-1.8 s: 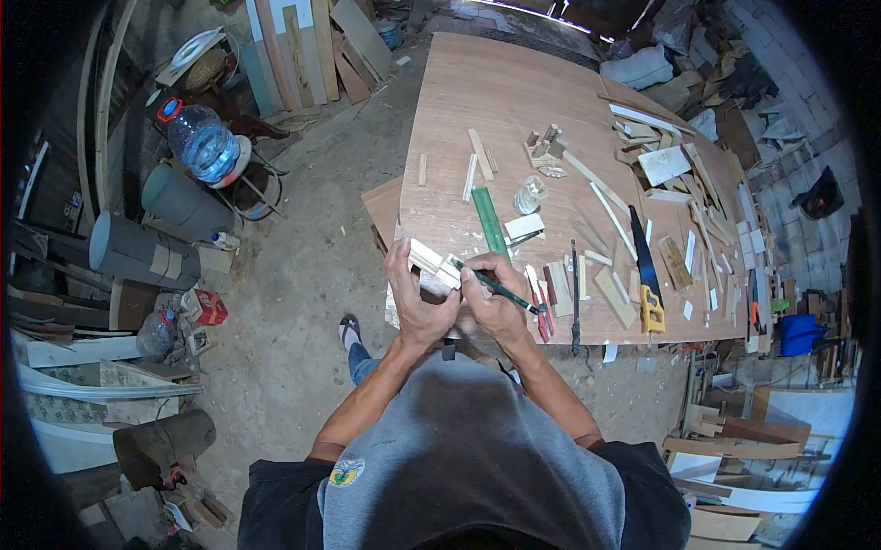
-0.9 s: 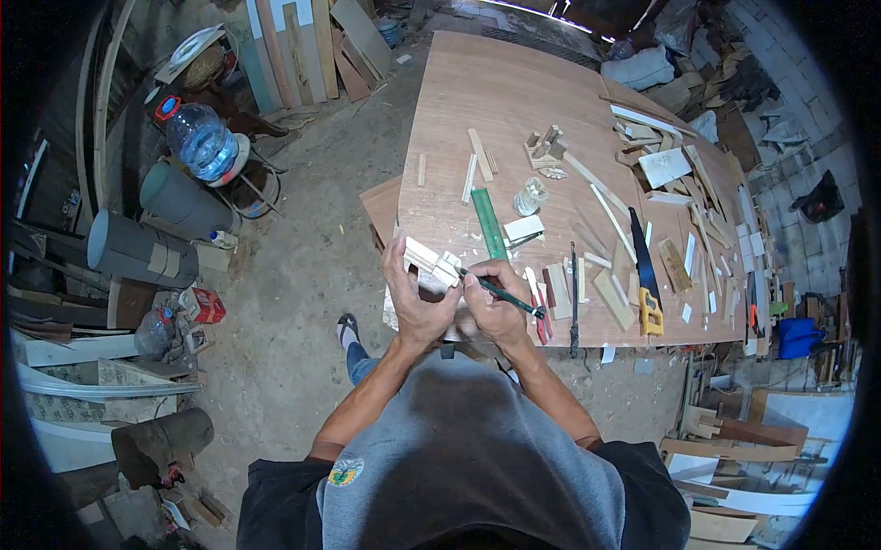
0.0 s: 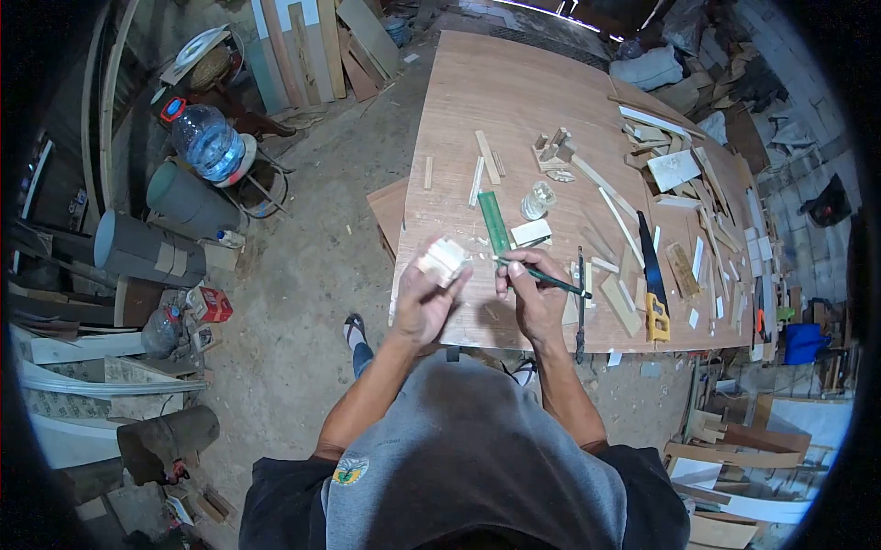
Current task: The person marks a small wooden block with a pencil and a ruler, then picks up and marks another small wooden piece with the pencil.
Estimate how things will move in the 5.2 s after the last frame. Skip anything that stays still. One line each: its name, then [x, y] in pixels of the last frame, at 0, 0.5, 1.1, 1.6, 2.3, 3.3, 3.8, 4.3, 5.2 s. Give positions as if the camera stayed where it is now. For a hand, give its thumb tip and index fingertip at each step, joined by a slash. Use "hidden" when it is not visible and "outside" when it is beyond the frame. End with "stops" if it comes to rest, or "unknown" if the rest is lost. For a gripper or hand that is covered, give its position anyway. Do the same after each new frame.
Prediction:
small wooden toy truck block: [443, 261] [434, 268] [432, 272] [429, 274] stops
dark green pencil: [544, 278] [493, 280] [487, 283] [485, 285] [480, 291] [478, 286] stops
left hand: [431, 269]/[438, 237] [407, 263]/[458, 252] [409, 264]/[458, 252] [403, 267]/[465, 262] [399, 276]/[459, 269] [402, 272]/[452, 260] stops
right hand: [512, 263]/[507, 254] [458, 273]/[463, 265] [449, 277]/[455, 270] [448, 280]/[452, 273] [443, 287]/[448, 278] [443, 283]/[445, 272] stops

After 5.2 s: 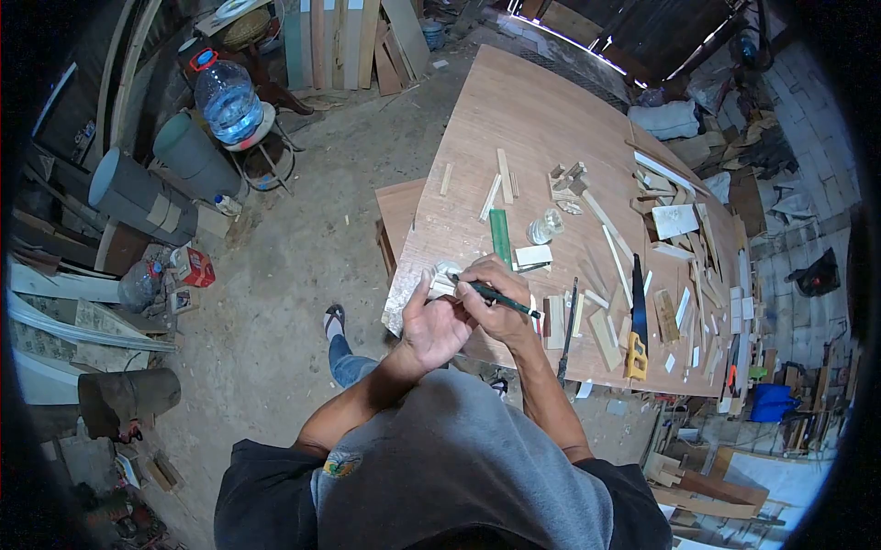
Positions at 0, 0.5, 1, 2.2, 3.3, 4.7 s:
small wooden toy truck block: [443, 280] [446, 286] [442, 289] [482, 290] [530, 295] [544, 289]
dark green pencil: [496, 296] [504, 299] [499, 305] [529, 308] [577, 321] [591, 313]
left hand: [423, 270]/[471, 271] [421, 273]/[468, 275] [415, 277]/[462, 278] [450, 285]/[490, 276] [511, 316]/[522, 268] [533, 309]/[530, 258]
right hand: [464, 286]/[466, 277] [473, 288]/[476, 280] [466, 293]/[470, 286] [491, 320]/[493, 276] [538, 328]/[558, 281] [576, 309]/[584, 266]

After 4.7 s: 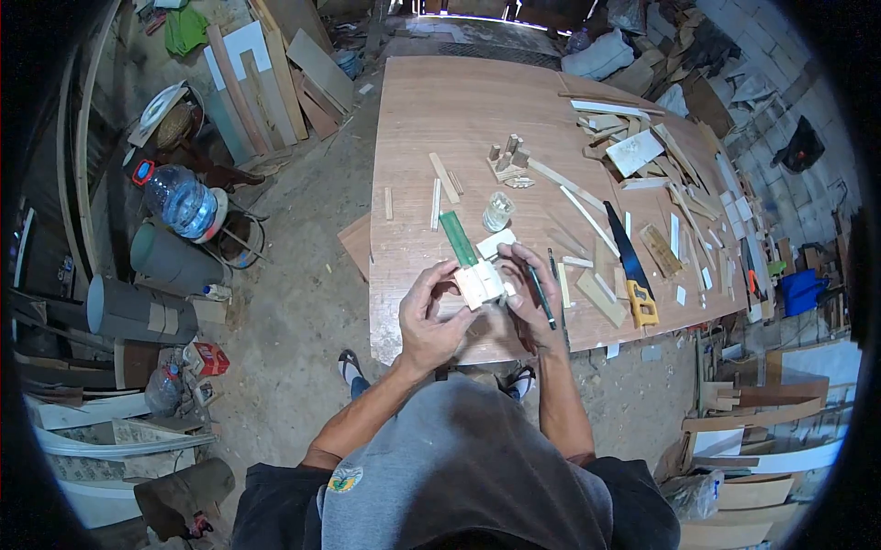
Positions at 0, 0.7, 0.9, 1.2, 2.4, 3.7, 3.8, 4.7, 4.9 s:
small wooden toy truck block: [479, 285] [494, 287] [485, 287] [483, 290] [467, 278] [459, 269] [458, 268] [455, 276] [454, 276]
dark green pencil: [538, 291] [536, 294] [532, 296] [529, 298] [525, 297] [497, 303] [495, 303] stops
left hand: [477, 308]/[452, 260] [481, 311]/[458, 256] [479, 317]/[457, 262] [476, 317]/[464, 266] [462, 302]/[437, 261] [453, 292]/[429, 266] [452, 290]/[428, 266] [452, 298]/[426, 276] [451, 297]/[425, 275]
right hand: [516, 294]/[517, 245] [497, 311]/[493, 265] [494, 311]/[491, 264] [493, 313]/[488, 268] [483, 309]/[493, 275] [461, 296]/[476, 267] [461, 295]/[474, 267] [455, 299]/[465, 271] [454, 300]/[464, 271]

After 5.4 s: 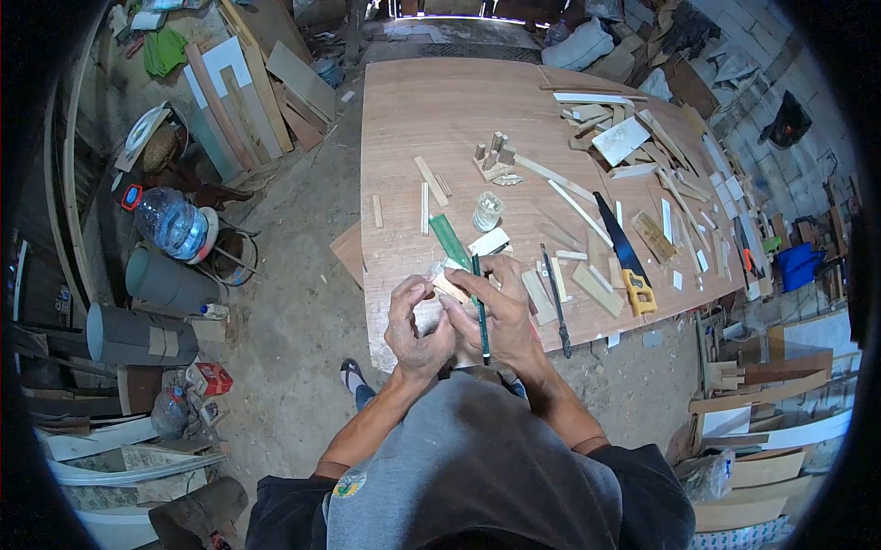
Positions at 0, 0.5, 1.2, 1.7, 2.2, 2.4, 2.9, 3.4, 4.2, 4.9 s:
small wooden toy truck block: [449, 282] [450, 279] [449, 275] [446, 287] [455, 292] [471, 295] [454, 290] [399, 315] [398, 296] [398, 292]
dark green pencil: [480, 308] [533, 289] [493, 317] [489, 321] [508, 309] [509, 305] [500, 306] [517, 329] [488, 345] [491, 329]
left hand: [448, 303]/[420, 285] [447, 302]/[405, 272] [421, 280]/[435, 261] [426, 290]/[427, 285] [447, 309]/[419, 279] [462, 318]/[436, 279] [451, 312]/[447, 280] [405, 309]/[401, 306] [384, 301]/[375, 276] [377, 289]/[370, 278]
right hand: [447, 307]/[453, 271] [493, 297]/[502, 245] [453, 314]/[475, 268] [455, 321]/[470, 281] [484, 299]/[483, 274] [474, 302]/[476, 272] [464, 305]/[468, 271] [493, 321]/[494, 303] [487, 343]/[482, 335] [482, 336]/[486, 342]

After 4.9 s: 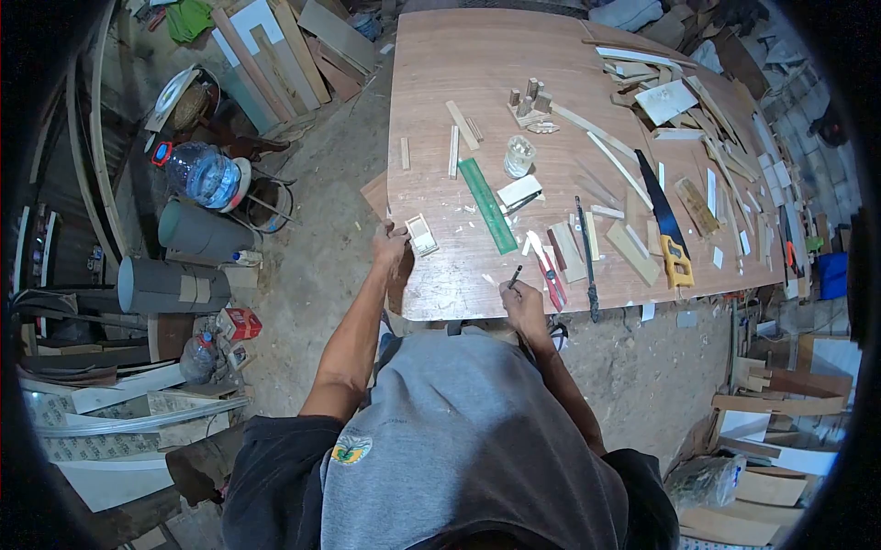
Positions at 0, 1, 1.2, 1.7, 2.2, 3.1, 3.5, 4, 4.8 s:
dark green pencil: [513, 279] [490, 269] stops
left hand: [400, 231]/[394, 220] [411, 239]/[429, 226] [404, 246]/[415, 224] [410, 254]/[403, 235] [416, 251]/[411, 236] [421, 253]/[423, 245] [413, 250]/[415, 226] [427, 245]/[427, 224] [422, 250]/[423, 224]

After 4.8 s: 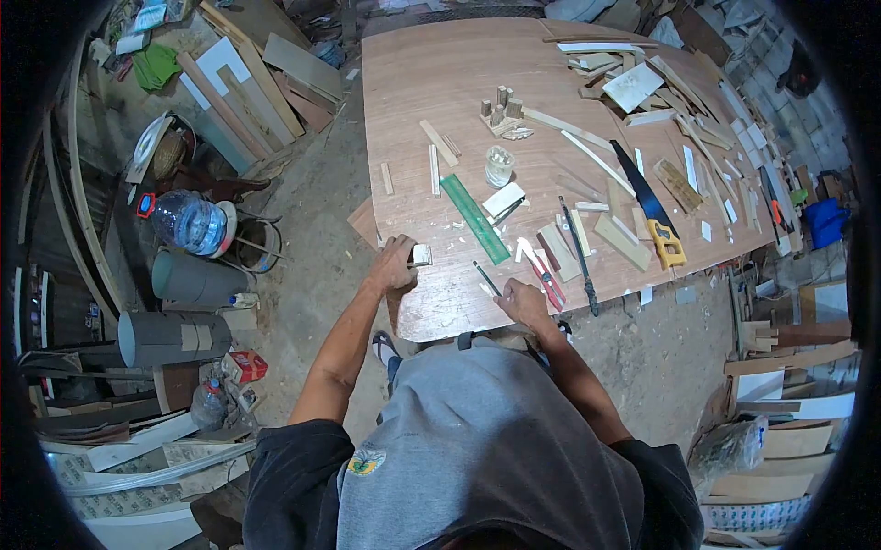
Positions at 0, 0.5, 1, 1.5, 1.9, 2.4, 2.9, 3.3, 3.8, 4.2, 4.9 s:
small wooden toy truck block: [418, 256] [427, 258] [430, 265] [440, 267] [442, 267] [446, 266] [433, 260] [427, 259] [424, 262] stops
dark green pencil: [489, 280] [490, 281] [505, 269] [514, 256] [501, 264] [501, 264] [501, 285] stops
left hand: [417, 272]/[414, 246] [435, 267]/[429, 259] [436, 268]/[433, 264] [445, 271]/[443, 267] [446, 271]/[445, 268] [448, 273]/[448, 270] [430, 274]/[428, 254] [420, 271]/[429, 253] [418, 274]/[429, 254] [412, 273]/[429, 246] [402, 271]/[412, 245]
right hand: [495, 300]/[509, 295] [502, 300]/[508, 295] [502, 291]/[501, 290] [490, 262]/[481, 267] [471, 260]/[470, 254] [473, 257]/[474, 251] [494, 301]/[509, 303] stops

